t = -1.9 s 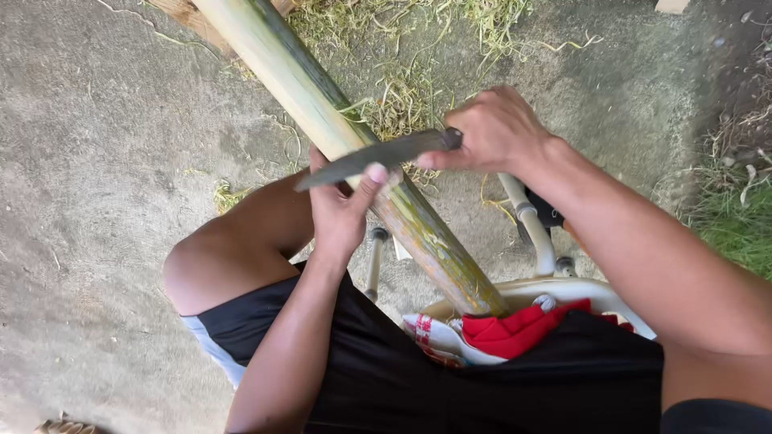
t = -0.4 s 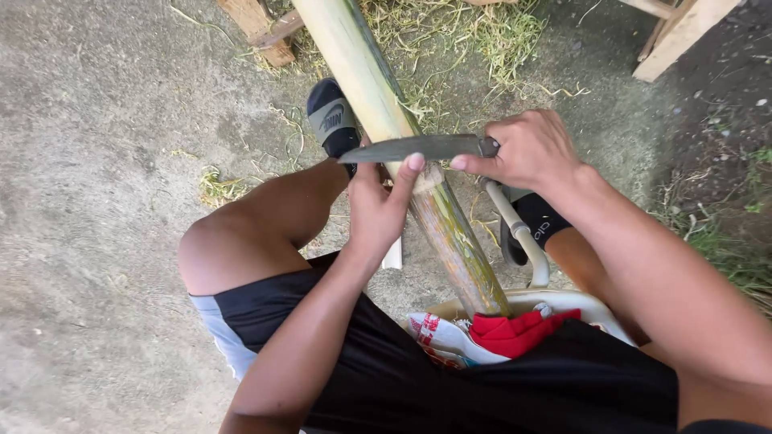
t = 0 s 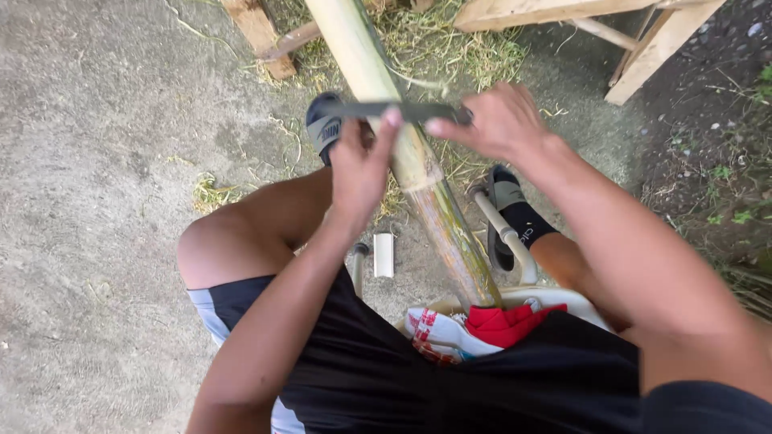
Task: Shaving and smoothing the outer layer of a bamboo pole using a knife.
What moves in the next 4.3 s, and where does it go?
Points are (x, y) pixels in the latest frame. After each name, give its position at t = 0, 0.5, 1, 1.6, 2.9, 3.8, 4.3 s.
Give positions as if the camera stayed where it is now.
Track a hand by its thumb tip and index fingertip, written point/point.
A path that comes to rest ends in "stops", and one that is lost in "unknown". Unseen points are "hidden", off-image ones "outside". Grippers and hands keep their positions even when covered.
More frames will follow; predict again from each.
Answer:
bamboo pole: (398, 139) (398, 123) (393, 99) (393, 98) (395, 96) (358, 11) outside
knife with dark handle: (413, 112) (394, 64) (437, 123) (429, 128) hidden (531, 155) (506, 179)
left hand: (394, 117)/(378, 118) (372, 65)/(370, 84) (423, 129)/(404, 117) (409, 133)/(396, 131) outside (483, 197)/(464, 186) (461, 179)/(445, 155)
right hand: (435, 136)/(489, 137) (414, 91)/(477, 97) (457, 148)/(504, 137) (454, 153)/(506, 146) outside (516, 187)/(518, 185) (520, 235)/(537, 218)

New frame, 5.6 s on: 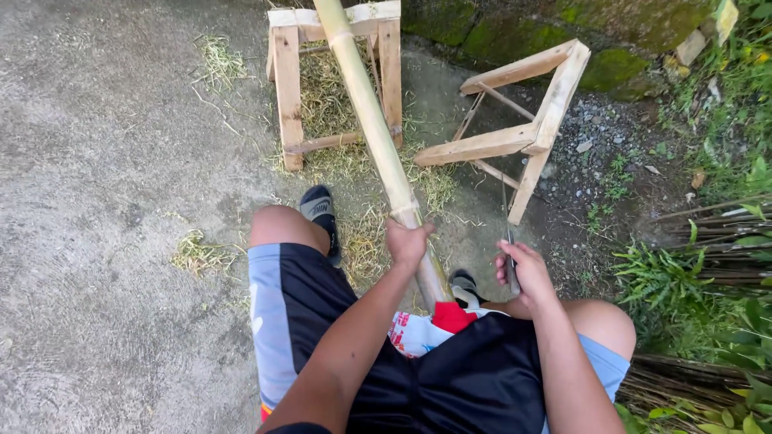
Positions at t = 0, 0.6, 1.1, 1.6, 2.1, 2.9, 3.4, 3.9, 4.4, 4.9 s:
bamboo pole: (376, 135) (380, 146) (397, 162) (402, 169) stops
knife with dark handle: (509, 247) (507, 220) (462, 230) (457, 247) (457, 247) (456, 240) (458, 248) (449, 240) stops
left hand: (431, 226)/(405, 219) (420, 221)/(427, 215) (412, 210)/(415, 209) (425, 208)/(421, 208) (424, 205)/(418, 201) (423, 199)/(420, 203) (424, 206)/(418, 204) (415, 199)/(418, 206) stops
right hand: (507, 242)/(500, 246) (522, 259)/(528, 269) (481, 256)/(489, 242) (472, 270)/(465, 268) (469, 269)/(460, 268) (467, 266)/(458, 265) (466, 269)/(457, 268) (459, 263)/(454, 268) (459, 268)/(453, 274) (456, 262)/(449, 266)

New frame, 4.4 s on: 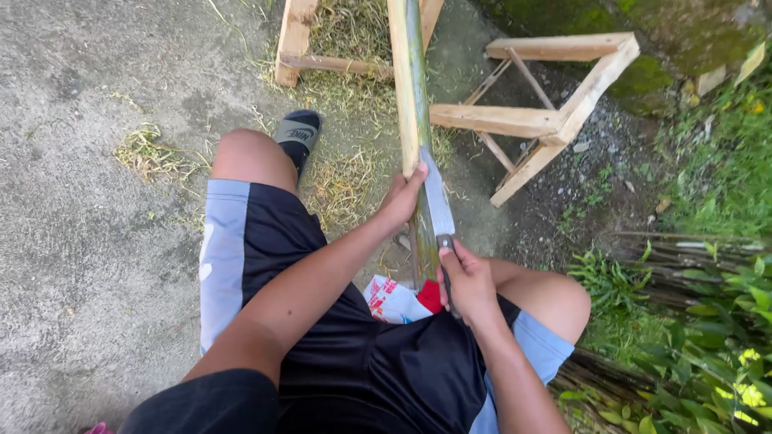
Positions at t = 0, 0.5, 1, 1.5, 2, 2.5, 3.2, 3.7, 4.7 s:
right hand: (442, 251)/(433, 254) (443, 245)/(433, 246) (442, 244)/(435, 248) (443, 249)/(433, 252) (445, 248)/(436, 251) (445, 248)/(436, 249) (445, 248)/(435, 247) (444, 239)/(436, 234) (442, 239)/(433, 232)

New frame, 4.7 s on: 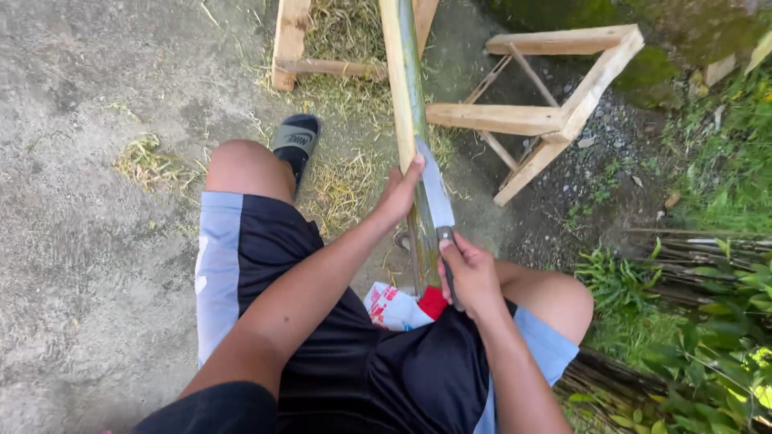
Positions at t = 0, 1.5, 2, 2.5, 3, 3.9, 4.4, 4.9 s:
bamboo pole: (410, 123) (408, 133) (410, 128) (416, 131) (411, 137) (417, 132) (397, 112) (392, 108)
knife with dark handle: (442, 217) (443, 220) (449, 177) (438, 108) (420, 96) outside (482, 60) (502, 154)
left hand: (418, 156)/(412, 163) (414, 166)/(411, 172) (407, 156)/(399, 155) (400, 94)/(408, 105) (382, 81)/(389, 97) outside/(385, 4) (411, 79)/(386, 81) (393, 141)/(384, 107)
right hand: (443, 240)/(434, 233) (446, 250)/(441, 246) (459, 200)/(475, 192) (449, 127)/(479, 138) (431, 111)/(461, 127) outside/(437, 8) (478, 59)/(473, 86) (485, 183)/(488, 199)

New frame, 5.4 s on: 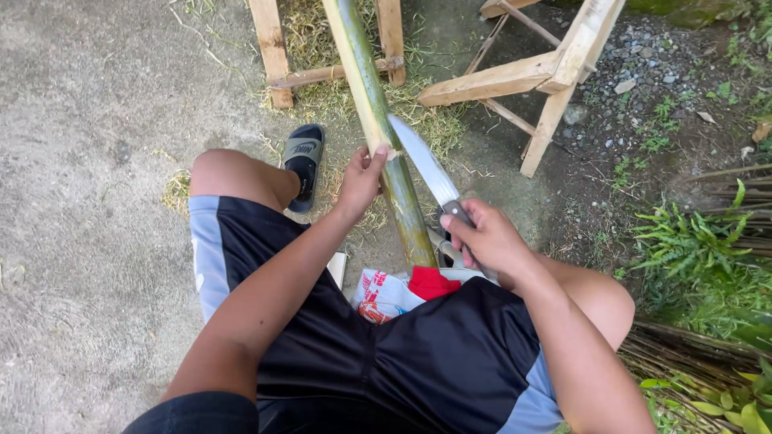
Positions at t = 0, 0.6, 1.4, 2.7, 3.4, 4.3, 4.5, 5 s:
bamboo pole: (374, 118) (375, 129) (369, 138) (372, 152) (373, 157) (374, 152) stops
knife with dark handle: (443, 190) (449, 193) (414, 201) stops
left hand: (380, 149)/(378, 147) (347, 144)/(370, 156) (380, 173)/(383, 174) (380, 182)/(381, 177) (370, 180)/(382, 180) (371, 168)/(383, 177) stops
right hand: (445, 220)/(451, 225) (450, 217)/(454, 223) (429, 228)/(448, 239) (422, 220)/(455, 239) (427, 219)/(459, 241) (421, 220)/(449, 238) (428, 216)/(446, 244) (426, 215)/(452, 238)

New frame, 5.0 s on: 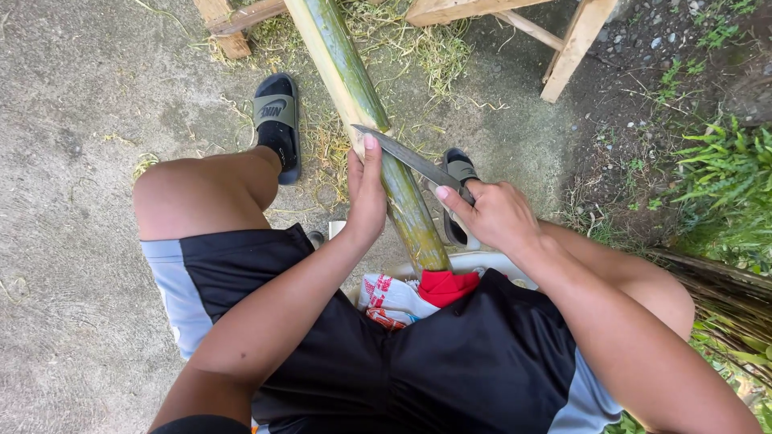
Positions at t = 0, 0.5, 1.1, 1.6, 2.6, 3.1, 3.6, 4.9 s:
bamboo pole: (363, 111) (366, 112) (359, 100) (363, 102) (375, 104) (377, 101) (378, 103) (385, 117)
knife with dark handle: (425, 168) (420, 167) (404, 147) (403, 151) (402, 141) (408, 143) (403, 144) (411, 126)
left hand: (366, 142)/(377, 135) (368, 139)/(381, 141) (351, 139)/(376, 131) (362, 138)/(378, 138) (372, 130)/(386, 133) (369, 133)/(385, 121) (379, 132)/(392, 133) (378, 113)/(398, 127)
right hand: (439, 193)/(472, 212) (434, 193)/(459, 209) (422, 171)/(448, 192) (424, 175)/(456, 191) (423, 166)/(453, 182) (430, 166)/(458, 185) (429, 169)/(457, 184) (434, 151)/(449, 180)

